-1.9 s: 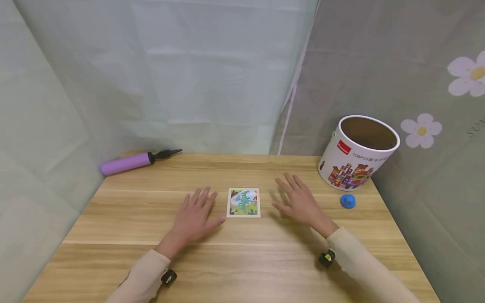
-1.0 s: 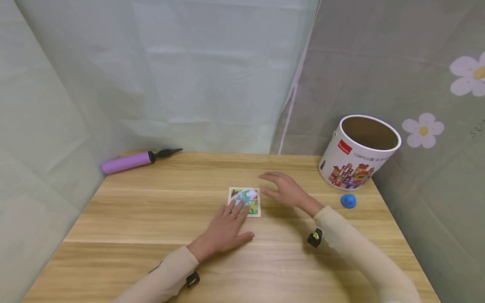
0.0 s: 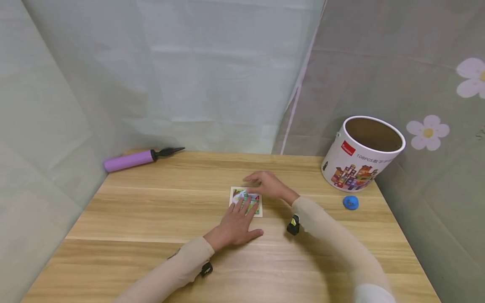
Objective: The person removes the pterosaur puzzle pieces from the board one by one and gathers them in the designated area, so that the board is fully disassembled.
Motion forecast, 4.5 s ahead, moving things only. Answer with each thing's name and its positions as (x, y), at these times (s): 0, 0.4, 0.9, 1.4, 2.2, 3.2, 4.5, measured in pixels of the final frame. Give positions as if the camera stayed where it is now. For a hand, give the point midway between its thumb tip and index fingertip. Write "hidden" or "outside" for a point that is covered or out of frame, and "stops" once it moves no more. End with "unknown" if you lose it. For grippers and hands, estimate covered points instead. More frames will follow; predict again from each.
puzzle corner piece with green leaves: (237, 193) (237, 193) (236, 193) (238, 193) (239, 191) (238, 192) (273, 189)
right hand: (236, 186) (231, 188) (228, 192) (228, 193) (228, 192) (228, 189) (265, 185)

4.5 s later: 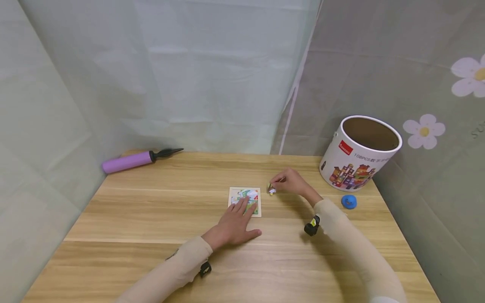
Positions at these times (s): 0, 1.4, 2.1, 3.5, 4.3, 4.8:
white and teal puzzle edge piece: (245, 194) (245, 194) (244, 194) (245, 193) (248, 190) (265, 187)
right hand: (264, 185) (244, 184) (235, 192) (236, 192) (240, 185) (257, 183)

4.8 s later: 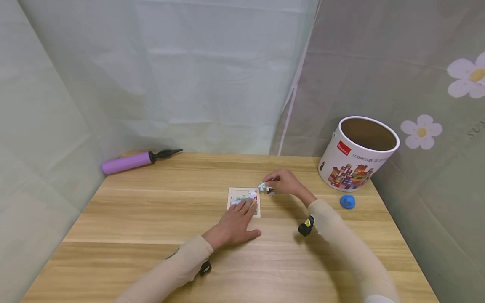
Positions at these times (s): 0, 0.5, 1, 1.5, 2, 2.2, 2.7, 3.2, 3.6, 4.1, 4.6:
white and teal puzzle edge piece: (264, 187) (279, 188) (283, 192) stops
right hand: (256, 183) (271, 184) (275, 188) (276, 189) (273, 183) (267, 183) (253, 188) (247, 192) (245, 194) stops

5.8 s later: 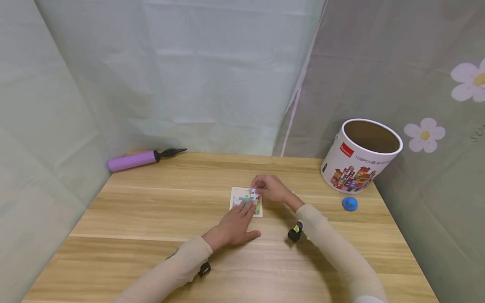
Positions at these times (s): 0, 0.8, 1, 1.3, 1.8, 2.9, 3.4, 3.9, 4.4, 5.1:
white and red puzzle corner piece: (255, 193) (278, 190) (285, 191) (294, 191) (299, 193) stops
right hand: (245, 190) (269, 186) (277, 186) (286, 186) (290, 188) (287, 187) (270, 191) (252, 191) (238, 194) (228, 198)

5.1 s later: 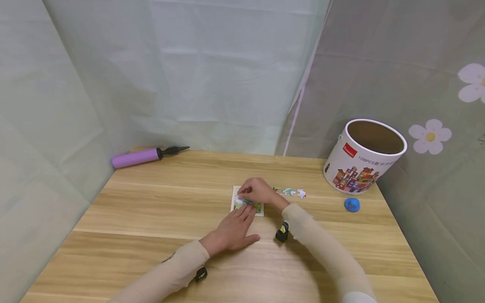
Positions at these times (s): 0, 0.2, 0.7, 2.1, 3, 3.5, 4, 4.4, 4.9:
pale blue and white puzzle edge piece: (238, 201) (238, 201) (239, 200) (239, 200) (240, 200) (244, 197) (259, 193) (270, 196) (275, 200)
right hand: (230, 197) (229, 197) (228, 198) (228, 197) (229, 195) (235, 191) (250, 190) (261, 192) (265, 198)

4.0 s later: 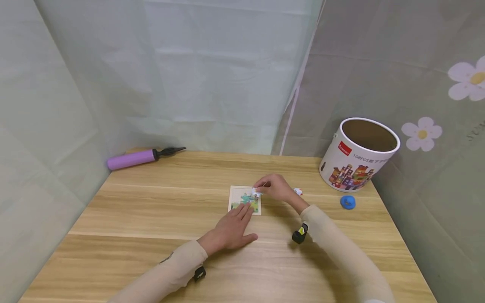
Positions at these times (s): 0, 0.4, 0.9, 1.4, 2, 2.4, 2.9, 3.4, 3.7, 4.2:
pale blue and white puzzle edge piece: (256, 193) (267, 195) (272, 199) stops
right hand: (247, 189) (258, 191) (262, 197) (263, 198) (257, 193) (246, 193) (237, 194) stops

